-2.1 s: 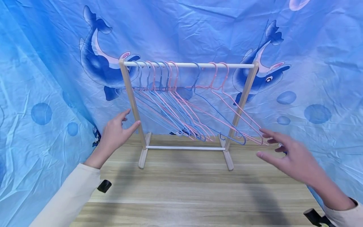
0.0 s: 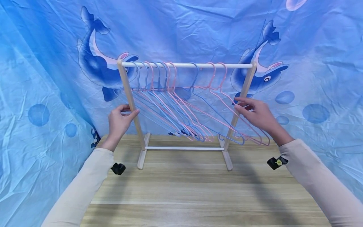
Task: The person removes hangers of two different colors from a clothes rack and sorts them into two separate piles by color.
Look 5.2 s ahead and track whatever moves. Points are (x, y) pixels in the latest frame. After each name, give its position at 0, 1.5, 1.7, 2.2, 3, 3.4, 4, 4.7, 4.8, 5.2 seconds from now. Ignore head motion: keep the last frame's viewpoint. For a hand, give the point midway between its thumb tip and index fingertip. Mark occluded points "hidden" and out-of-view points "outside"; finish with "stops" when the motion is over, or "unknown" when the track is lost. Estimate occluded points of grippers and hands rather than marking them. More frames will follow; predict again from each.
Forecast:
pink wire hanger: (226, 105) (227, 104) (229, 103) (234, 99) (250, 105) (258, 110) (266, 126) (270, 144) (269, 146) (267, 157)
right hand: (233, 103) (236, 101) (238, 99) (249, 97) (269, 103) (278, 110) (287, 126) (292, 145) (291, 147) (287, 158)

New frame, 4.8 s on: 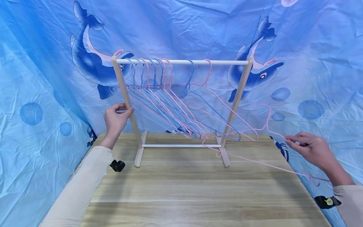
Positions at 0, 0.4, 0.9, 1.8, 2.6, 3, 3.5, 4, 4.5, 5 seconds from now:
pink wire hanger: (265, 143) (263, 153) (260, 165) (259, 175) (257, 177) (255, 178) (253, 180) stops
right hand: (286, 144) (283, 154) (280, 164) (278, 172) (273, 175) (270, 176) (269, 178) (267, 180) (267, 180) (271, 166)

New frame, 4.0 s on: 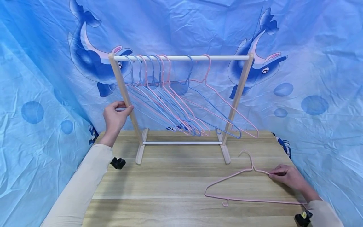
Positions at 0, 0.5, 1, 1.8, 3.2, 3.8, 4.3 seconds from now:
right hand: (269, 177) (268, 178) (273, 163) (271, 124) (222, 98) (216, 96) (218, 95)

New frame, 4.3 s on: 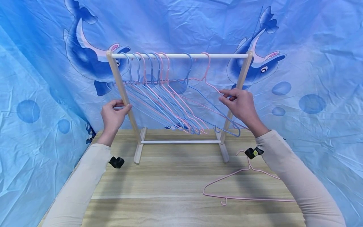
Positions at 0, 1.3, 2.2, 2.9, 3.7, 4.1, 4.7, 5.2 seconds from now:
pink wire hanger: (210, 95) (226, 90) (247, 105) (256, 122) (254, 145) (256, 157) (258, 167) (258, 172)
right hand: (217, 94) (241, 89) (267, 106) (276, 122) (275, 146) (277, 157) (279, 167) (278, 171)

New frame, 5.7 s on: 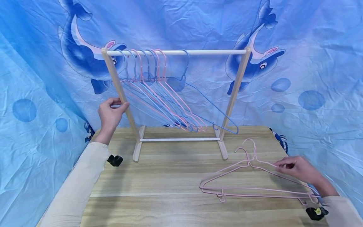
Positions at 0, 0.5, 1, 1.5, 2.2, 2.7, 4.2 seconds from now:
pink wire hanger: (255, 170) (252, 171) (251, 171) (250, 173) stops
right hand: (275, 169) (270, 170) (268, 170) (266, 172) (265, 172) (264, 164) (220, 97)

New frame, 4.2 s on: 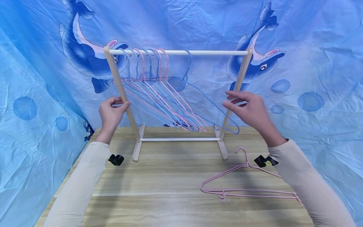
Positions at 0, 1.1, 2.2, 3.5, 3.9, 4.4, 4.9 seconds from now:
blue wire hanger: (192, 97) (192, 97) (192, 95) (208, 94) (210, 102) (210, 108) (208, 117)
right hand: (222, 97) (200, 93) (202, 90) (227, 91) (229, 99) (229, 105) (227, 112)

